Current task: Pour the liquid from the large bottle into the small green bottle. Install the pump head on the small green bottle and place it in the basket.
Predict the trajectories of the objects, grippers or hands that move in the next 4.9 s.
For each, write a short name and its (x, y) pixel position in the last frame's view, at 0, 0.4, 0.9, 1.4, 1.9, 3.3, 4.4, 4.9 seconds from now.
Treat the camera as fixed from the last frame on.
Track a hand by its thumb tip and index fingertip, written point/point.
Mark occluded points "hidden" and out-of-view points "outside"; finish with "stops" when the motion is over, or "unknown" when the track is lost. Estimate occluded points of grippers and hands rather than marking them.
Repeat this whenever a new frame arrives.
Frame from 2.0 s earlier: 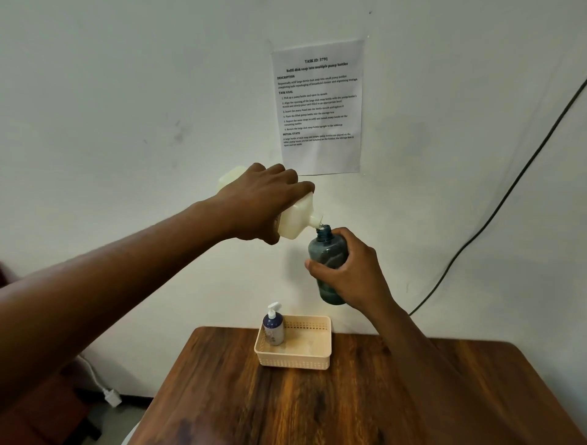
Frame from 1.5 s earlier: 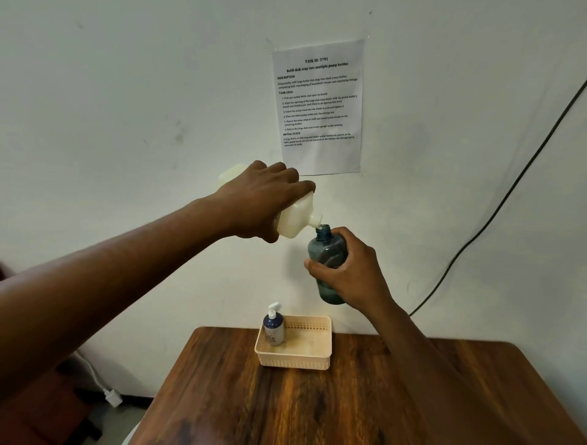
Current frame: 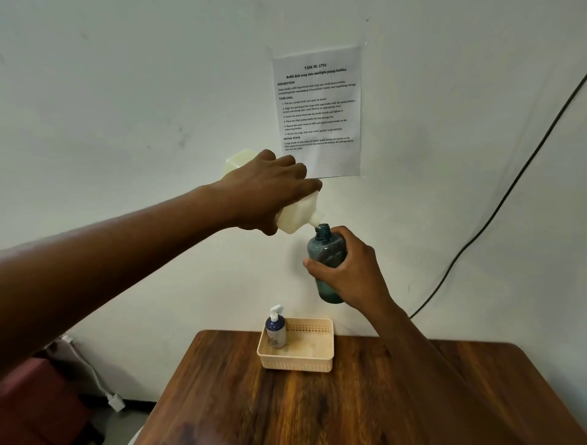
large translucent white bottle: (273, 192) (275, 187) (278, 182) (281, 179) (276, 182) (214, 326) outside outside
small green bottle: (327, 264) (328, 264) (327, 263) (326, 262) (326, 260) (262, 321) (221, 405) (225, 401)
left hand: (271, 224)/(313, 182) (271, 220)/(317, 179) (272, 215)/(322, 177) (272, 210)/(324, 177) (272, 213)/(320, 175) (229, 343)/(212, 300) outside outside/(181, 443)
right hand: (303, 257)/(324, 232) (304, 257)/(325, 231) (304, 256)/(325, 230) (303, 256)/(324, 229) (302, 254)/(323, 228) (238, 329)/(259, 293) (200, 424)/(216, 383) (204, 419)/(221, 380)

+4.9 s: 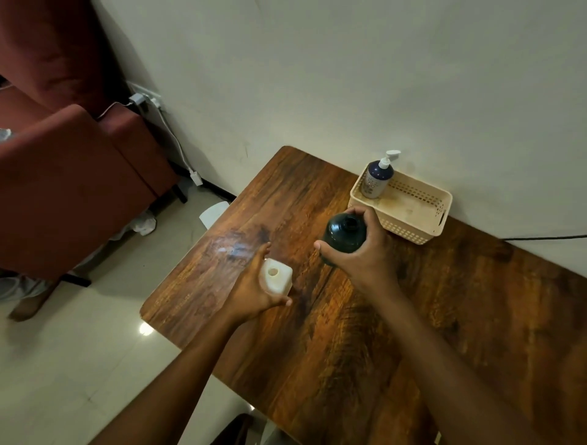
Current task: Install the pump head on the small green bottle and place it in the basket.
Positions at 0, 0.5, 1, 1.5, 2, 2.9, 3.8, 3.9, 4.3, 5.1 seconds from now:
small green bottle: (343, 238) (439, 257) outside outside outside (517, 223) (506, 146) (508, 148) (517, 147) (553, 129)
dark green pump head with yellowish tube: (505, 418) (505, 418) (505, 418) (494, 409) (492, 391) outside hidden hidden hidden hidden
left hand: (294, 300)/(269, 244) (381, 284)/(362, 225) (474, 343)/(460, 292) (483, 390)/(473, 353) (472, 379)/(477, 364) (501, 129)/(503, 83) outside outside outside outside
right hand: (314, 244)/(344, 213) (405, 258)/(448, 226) (542, 320)/outside (558, 345)/outside (564, 346)/outside (477, 219)/(528, 179) (464, 130)/(523, 80) (465, 132)/(523, 83) (474, 130)/(534, 81) (502, 109)/(575, 64)

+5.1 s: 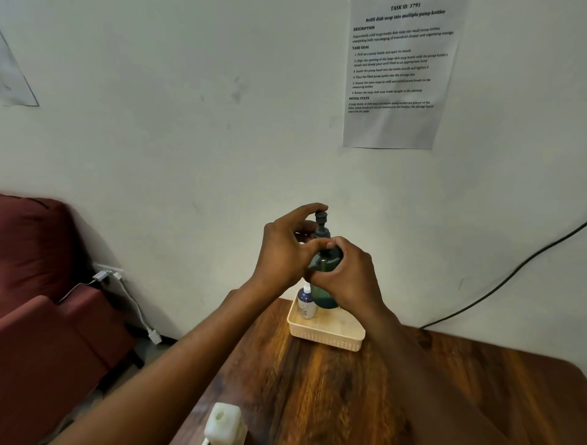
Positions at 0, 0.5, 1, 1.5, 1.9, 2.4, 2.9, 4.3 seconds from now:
small green bottle: (325, 275) (326, 270) (333, 265) (336, 259) (340, 253) (342, 252) (345, 248) (356, 253)
dark green pump head with yellowish tube: (322, 228) (325, 222) (334, 213) (338, 207) (341, 198) (346, 197) (344, 191) (352, 203)
left hand: (330, 240)/(323, 205) (335, 235)/(326, 200) (344, 229)/(330, 165) (352, 222)/(338, 161) (353, 214)/(327, 150) (357, 210)/(337, 195) (359, 204)/(343, 202) (350, 201)/(339, 176)
right hand: (298, 272)/(320, 247) (301, 265)/(322, 240) (305, 256)/(329, 232) (309, 250)/(331, 227) (311, 242)/(337, 218) (314, 242)/(337, 217) (314, 236)/(341, 210) (326, 243)/(347, 219)

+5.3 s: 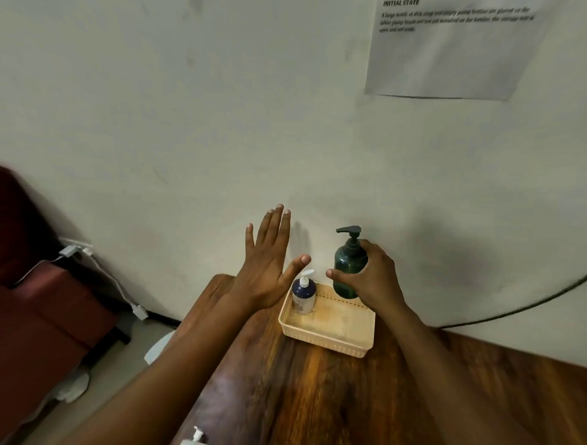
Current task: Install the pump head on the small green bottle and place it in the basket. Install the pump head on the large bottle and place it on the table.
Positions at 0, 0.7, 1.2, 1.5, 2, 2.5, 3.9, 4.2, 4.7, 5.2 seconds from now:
large translucent white bottle: (192, 443) (192, 443) (192, 443) (192, 443) (192, 443) (192, 443) outside (222, 440) (278, 403) (379, 347)
small green bottle: (349, 270) (329, 295) (328, 301) (326, 300) (326, 303) stops
dark green pump head with yellowish tube: (352, 237) (334, 281) (331, 289) (330, 286) stops
white pump head with tube: (197, 434) (197, 434) (197, 434) (197, 434) (197, 434) (197, 434) (211, 443) (214, 442) (249, 342) (343, 227)
left hand: (306, 253)/(287, 211) (297, 273)/(284, 244) (301, 288)/(288, 261) (300, 290)/(286, 261) (276, 311)/(255, 274) (172, 430)/(146, 373) outside/(188, 439) outside/(191, 444) (240, 365)/(235, 350) (375, 263)/(357, 258)
right hand: (326, 271)/(348, 244) (314, 299)/(332, 278) (313, 307)/(334, 287) (310, 304)/(335, 283) (286, 328)/(313, 279) outside/(224, 366) outside/(220, 414) outside/(233, 407) (266, 419)/(288, 361) (358, 355)/(385, 301)

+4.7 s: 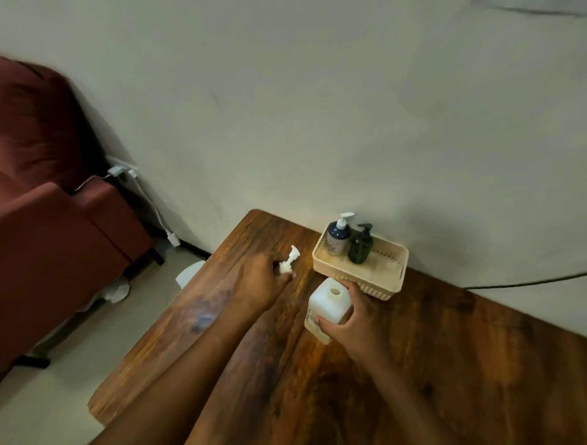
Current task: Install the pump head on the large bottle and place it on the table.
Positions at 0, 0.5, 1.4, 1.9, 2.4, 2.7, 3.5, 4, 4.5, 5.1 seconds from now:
large translucent white bottle: (327, 310) (444, 268) (518, 264) (544, 254) (575, 244) (586, 244) outside outside outside outside
white pump head with tube: (287, 263) (496, 154) outside outside outside outside outside outside outside outside
left hand: (293, 272)/(288, 259) (496, 178)/(471, 171) outside outside outside outside outside outside outside outside
right hand: (312, 321)/(339, 278) (433, 277)/(471, 232) (515, 266)/(570, 211) (544, 252)/outside (584, 238)/outside outside outside outside outside outside

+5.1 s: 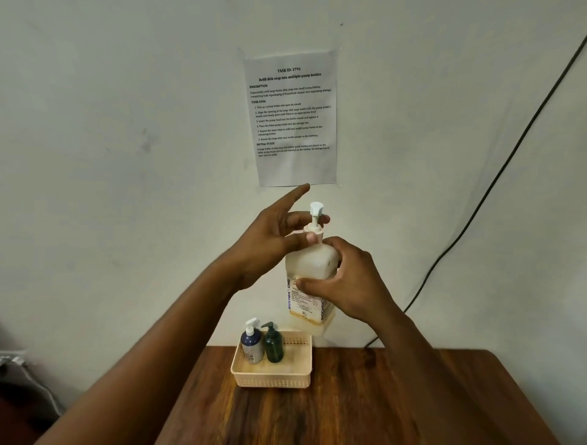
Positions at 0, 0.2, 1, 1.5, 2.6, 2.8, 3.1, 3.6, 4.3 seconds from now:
large translucent white bottle: (312, 287) (312, 283) (311, 280) (307, 279) (305, 279) (309, 275) (311, 277) (309, 273) (313, 271)
white pump head with tube: (315, 222) (311, 215) (307, 210) (304, 205) (308, 202) (309, 197) stops
left hand: (317, 236)/(307, 187) (318, 228)/(307, 184) (323, 223)/(299, 180) (319, 219)/(294, 162) (302, 210)/(307, 172) (316, 199)/(297, 153) (309, 213)/(304, 160) (316, 201)/(311, 148) (313, 206)/(314, 159)
right hand: (295, 280)/(315, 247) (295, 276)/(314, 241) (291, 274)/(314, 235) (289, 273)/(310, 233) (292, 271)/(306, 234) (294, 266)/(310, 227) (299, 269)/(311, 234) (294, 264)/(309, 227) (300, 264)/(313, 229)

